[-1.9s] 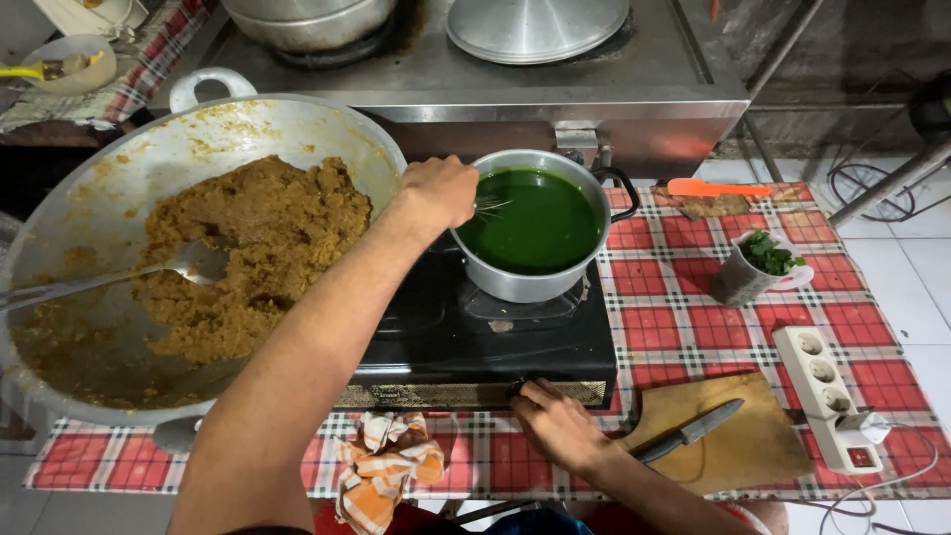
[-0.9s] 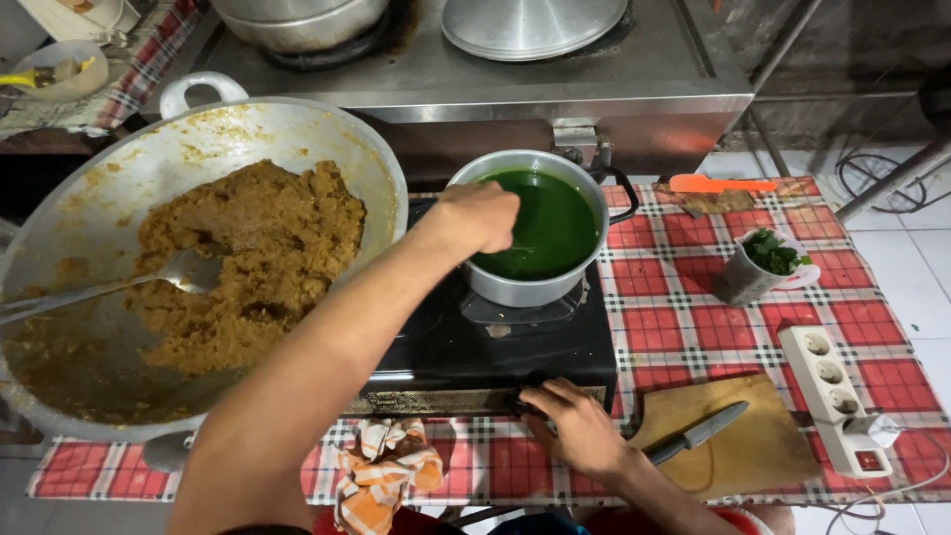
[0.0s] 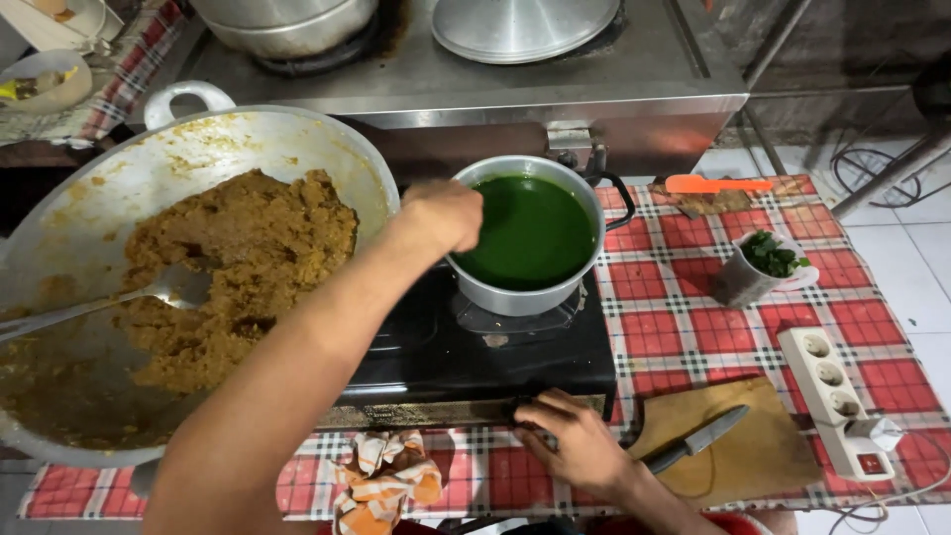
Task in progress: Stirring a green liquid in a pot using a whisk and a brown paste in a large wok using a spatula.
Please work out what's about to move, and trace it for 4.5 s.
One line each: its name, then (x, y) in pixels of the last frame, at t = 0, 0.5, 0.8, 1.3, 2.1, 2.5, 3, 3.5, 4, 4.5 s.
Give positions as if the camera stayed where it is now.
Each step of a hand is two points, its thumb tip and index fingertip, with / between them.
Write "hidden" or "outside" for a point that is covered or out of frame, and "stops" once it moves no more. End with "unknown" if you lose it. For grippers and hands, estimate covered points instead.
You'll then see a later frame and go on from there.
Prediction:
small metal wire whisk: (527, 213) (521, 221) (490, 209) (496, 257) (481, 233) (515, 256) (507, 209) (515, 213) (522, 218) hidden
left hand: (458, 241)/(453, 235) (514, 230)/(503, 225) (470, 214)/(464, 209) (481, 259)/(477, 247) (461, 231)/(456, 228) (507, 254)/(502, 242) (488, 209)/(482, 202) (474, 260)/(474, 255) (516, 223)/(507, 216) (468, 252)/(463, 244)
right hand: (518, 432)/(517, 421) (625, 240)/(628, 245) (628, 214)/(635, 198) (622, 206)/(629, 193) stops

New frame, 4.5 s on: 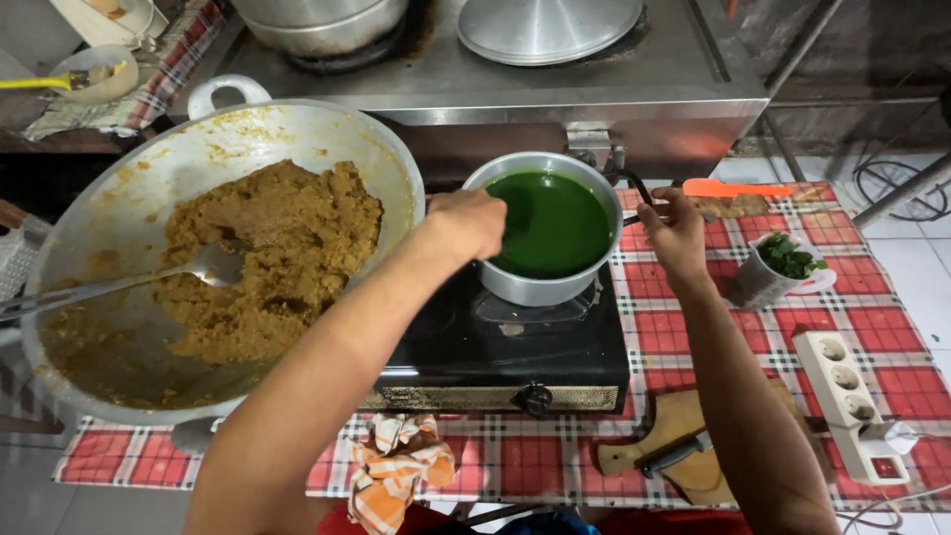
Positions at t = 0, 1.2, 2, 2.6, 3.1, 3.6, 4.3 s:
small metal wire whisk: hidden (497, 203) (498, 152) (508, 202) (496, 178) (500, 213) hidden
left hand: (487, 245)/(483, 238) (481, 209)/(469, 202) (479, 161)/(442, 164) (493, 212)/(477, 204) (480, 199)/(466, 197) (490, 232)/(476, 232) (532, 227)/(526, 221)
right hand: (641, 205)/(652, 193) (641, 204)/(654, 194) (641, 206)/(652, 197) (642, 205)/(656, 196) (651, 199)/(667, 188) (592, 238)/(586, 228) (657, 224)/(664, 208)

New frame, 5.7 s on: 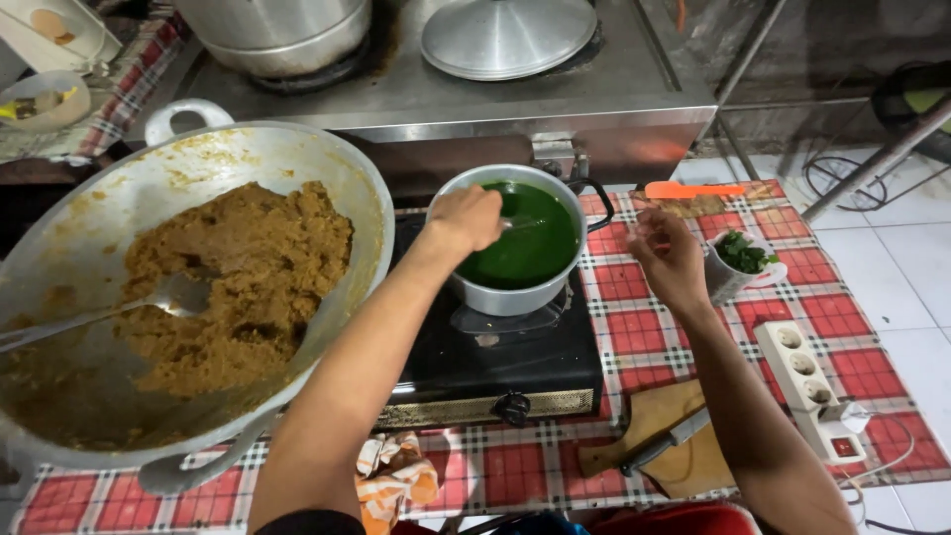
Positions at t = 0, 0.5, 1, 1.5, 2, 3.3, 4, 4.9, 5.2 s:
small metal wire whisk: (508, 223) (459, 248) (510, 210) (447, 244) (515, 225) (485, 206) (524, 226) (508, 255) (504, 212)
left hand: (501, 227)/(488, 221) (456, 236)/(439, 218) (497, 215)/(483, 200) (435, 244)/(422, 222) (506, 229)/(493, 213) (467, 206)/(454, 191) (522, 225)/(507, 207) (507, 261)/(491, 243) (491, 217)/(478, 207)
right hand: (626, 240)/(636, 221) (606, 244)/(616, 230) (634, 255)/(643, 242) (605, 261)/(615, 243) (625, 256)/(635, 241) (625, 262)/(634, 249) (634, 262)/(641, 252) (602, 246)/(609, 220) (601, 249)/(605, 218)

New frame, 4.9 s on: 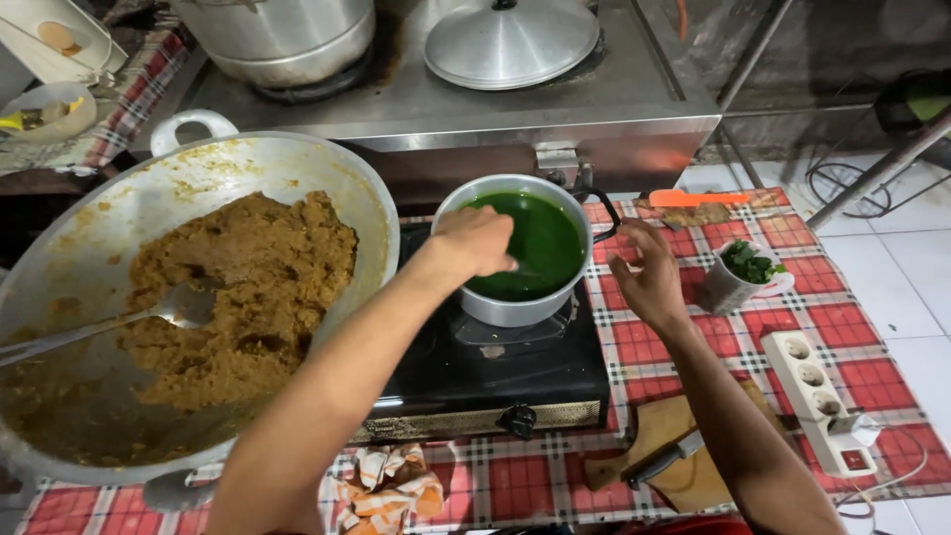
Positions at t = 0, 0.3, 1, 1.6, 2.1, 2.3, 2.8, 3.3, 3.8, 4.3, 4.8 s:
small metal wire whisk: (514, 265) (511, 221) (523, 249) (459, 244) (518, 254) (509, 230) (490, 271) (511, 223) (501, 223) (491, 222) (492, 275)
left hand: (513, 270)/(497, 252) (498, 227)/(484, 216) (520, 254)/(503, 245) (444, 238)/(434, 231) (515, 258)/(508, 238) (502, 233)/(487, 219) (482, 281)/(475, 264) (501, 225)/(491, 216) (499, 272)/(495, 260) (480, 228)/(465, 221) (487, 283)/(479, 265)

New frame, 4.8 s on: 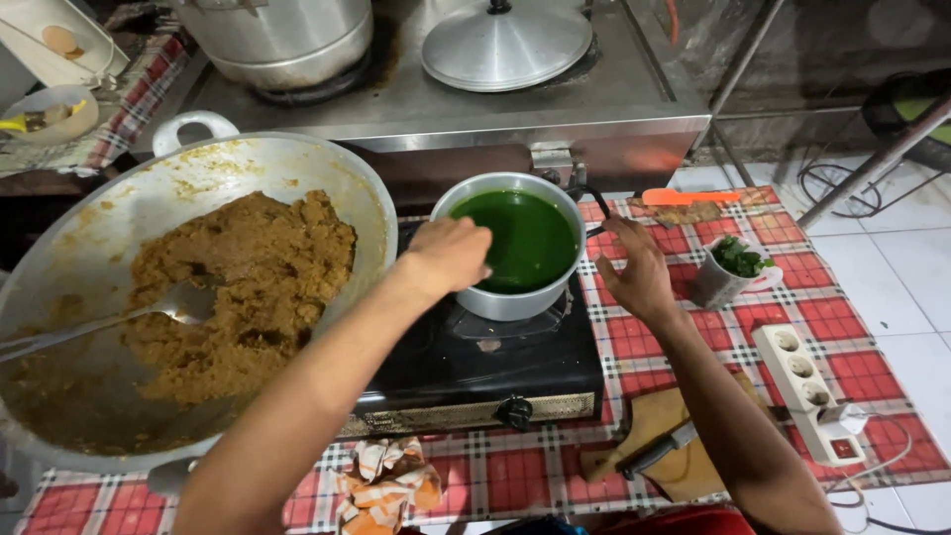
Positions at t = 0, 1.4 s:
small metal wire whisk: (489, 270) (490, 232)
left hand: (484, 278)/(476, 261) (461, 241)/(463, 250)
right hand: (602, 257)/(604, 224) (474, 287)/(470, 265)

